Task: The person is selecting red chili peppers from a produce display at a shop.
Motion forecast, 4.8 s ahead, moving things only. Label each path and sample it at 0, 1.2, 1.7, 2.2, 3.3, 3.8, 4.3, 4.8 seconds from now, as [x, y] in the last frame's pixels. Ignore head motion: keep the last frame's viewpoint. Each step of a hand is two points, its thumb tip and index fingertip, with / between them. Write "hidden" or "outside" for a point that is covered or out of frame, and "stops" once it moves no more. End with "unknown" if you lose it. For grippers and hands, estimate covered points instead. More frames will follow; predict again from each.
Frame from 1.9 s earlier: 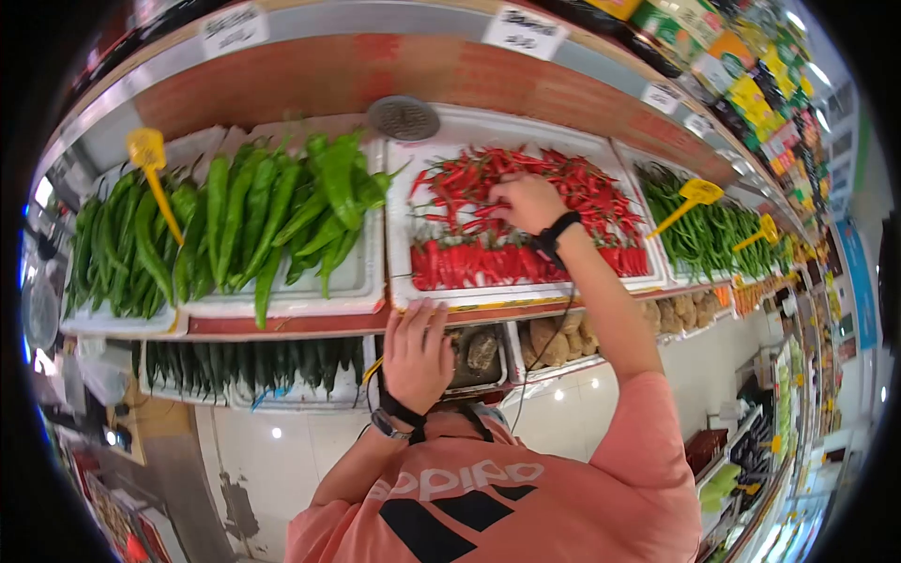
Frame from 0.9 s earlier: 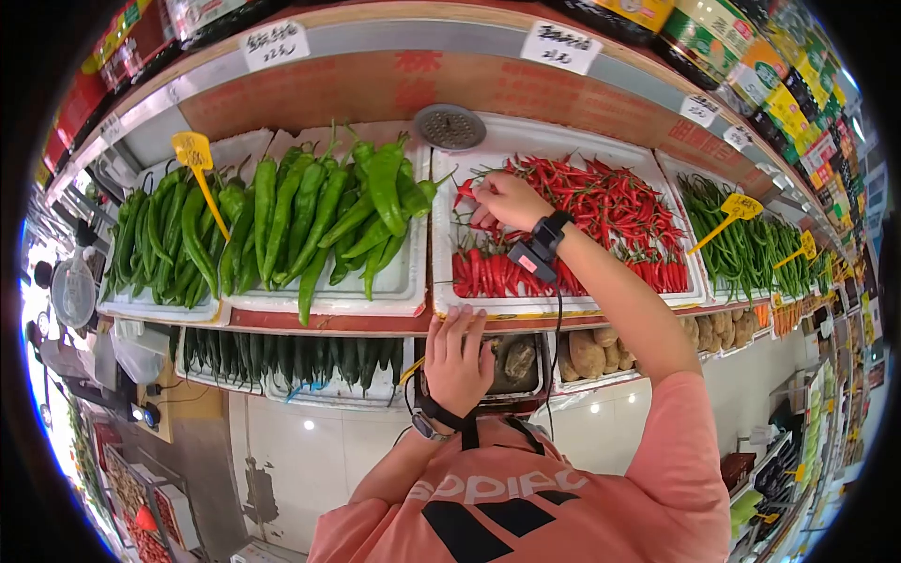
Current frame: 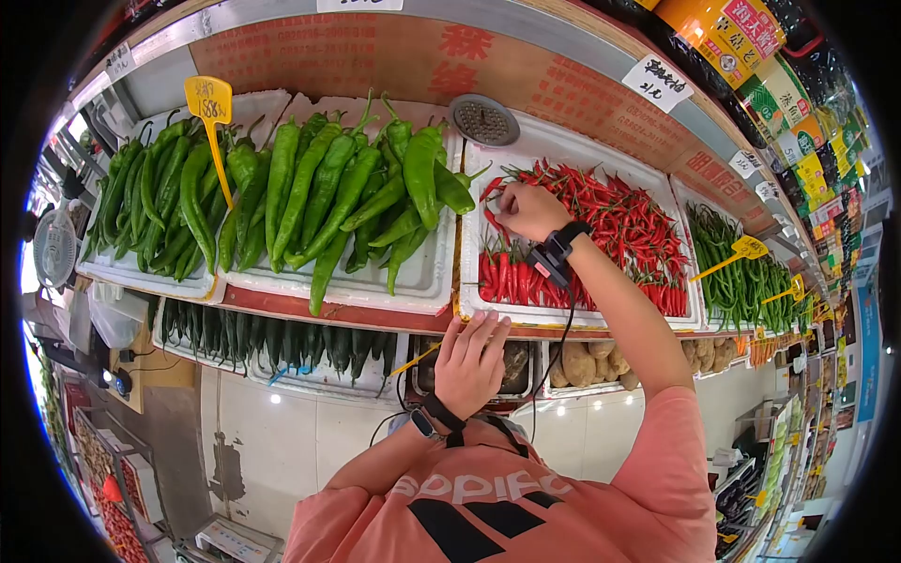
curved red chili pepper: [493, 186] [493, 186] [495, 188] [500, 187] [492, 223] stops
left hand: [499, 352]/[506, 322] [497, 353]/[507, 322] [497, 355]/[506, 321] [498, 354]/[506, 322] [498, 351]/[506, 321] [502, 350]/[508, 321] [518, 338]/[508, 318] [514, 333]/[507, 317]
right hand: [496, 221]/[506, 213] [517, 182]/[512, 175] [508, 190]/[502, 179] [516, 183]/[509, 176] [608, 211]/[600, 198] [666, 264]/[664, 257] [653, 261]/[656, 247] [681, 249]/[679, 245]

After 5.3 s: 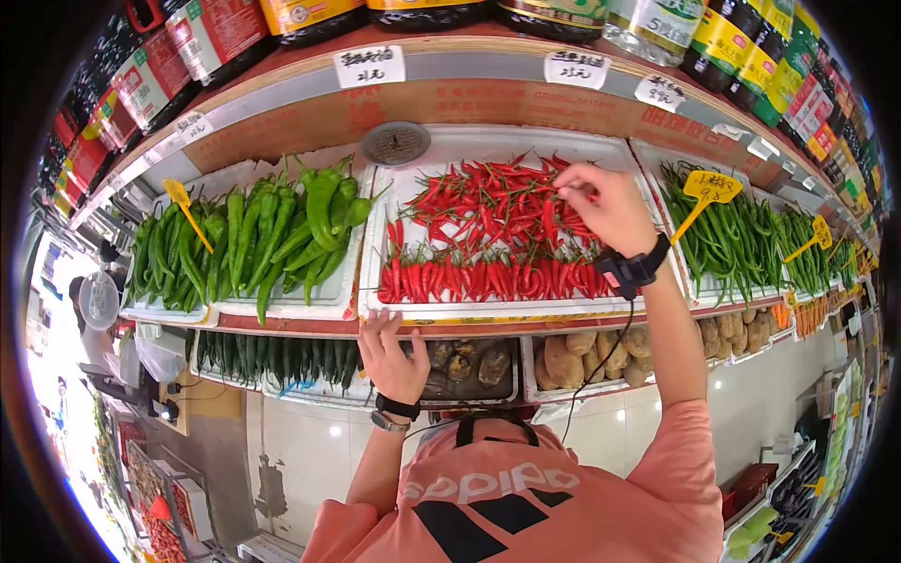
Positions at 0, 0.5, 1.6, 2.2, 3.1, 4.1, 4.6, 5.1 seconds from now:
long red chili pepper: [548, 214] [389, 221] [399, 233] stops
left hand: [412, 332]/[398, 315] [409, 334]/[397, 315] [408, 336]/[397, 315] [409, 337]/[397, 314] [412, 342]/[399, 316] [369, 339]/[365, 322] [435, 381]/[424, 388] [409, 350]/[408, 326]
right hand: [564, 193]/[561, 184] [400, 193]/[396, 191] [443, 212]/[441, 204] [442, 213]/[437, 208] [422, 229]/[411, 222] [442, 221]/[435, 218] [445, 221]/[437, 217] [446, 217]/[441, 213]

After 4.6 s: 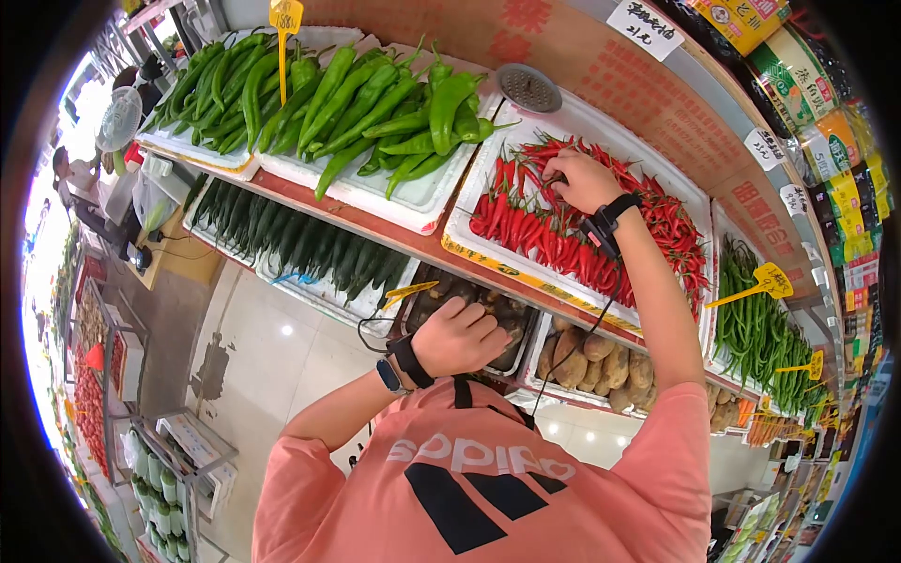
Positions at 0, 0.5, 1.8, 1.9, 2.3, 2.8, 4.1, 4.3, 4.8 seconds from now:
plump red chili pepper: hidden hidden [565, 157] [546, 157] [512, 170] stops
left hand: [500, 335]/[488, 339] [486, 293]/[504, 270] [482, 286]/[497, 257] stops
right hand: [558, 185]/[551, 177] [561, 182]/[558, 176] [595, 147]/[591, 142] [575, 142]/[571, 138] [537, 153]/[535, 147] [541, 191]/[545, 184] [532, 184]/[528, 178] [547, 177]/[543, 171] [543, 182]/[542, 174]

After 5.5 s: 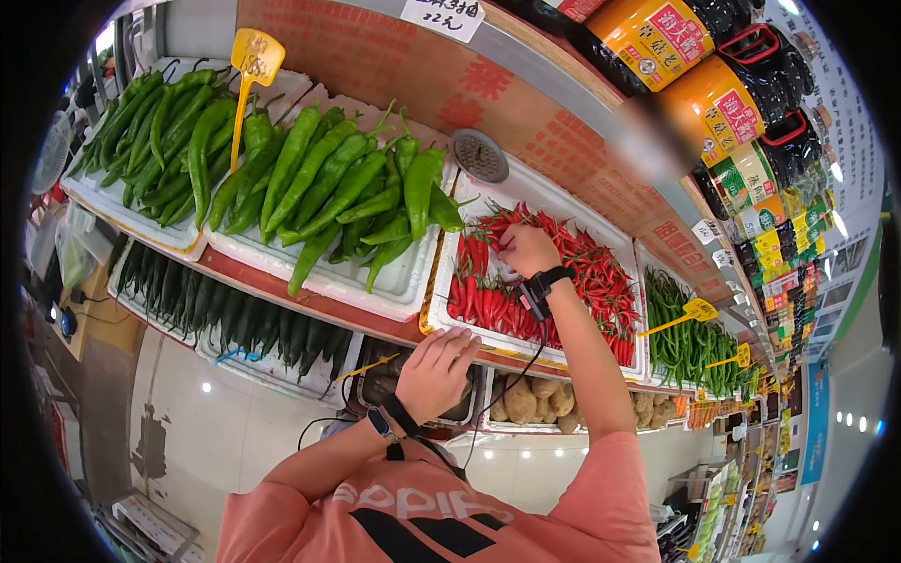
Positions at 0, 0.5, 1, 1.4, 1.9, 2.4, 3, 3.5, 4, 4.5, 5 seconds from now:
small red chili pepper: hidden hidden hidden hidden [503, 233] [488, 258] stops
right hand: [505, 251]/[502, 243] [495, 254]/[498, 251] [501, 248]/[504, 238] [498, 251]/[504, 239] [508, 249]/[517, 240] [500, 257]/[489, 252] [514, 261]/[515, 251] [496, 253]/[497, 246] [498, 252]/[501, 245] [480, 250]/[483, 239] [507, 240]/[509, 226]

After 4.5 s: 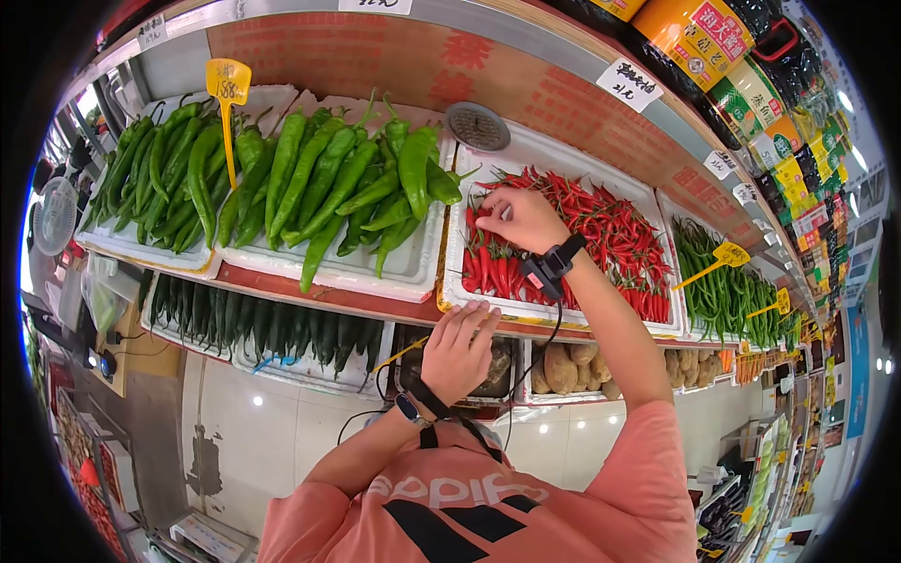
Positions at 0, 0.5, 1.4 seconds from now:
small red chili pepper: hidden [511, 196] [520, 235]
right hand: [487, 218]/[489, 207] [518, 206]/[518, 191] [536, 235]/[521, 227]

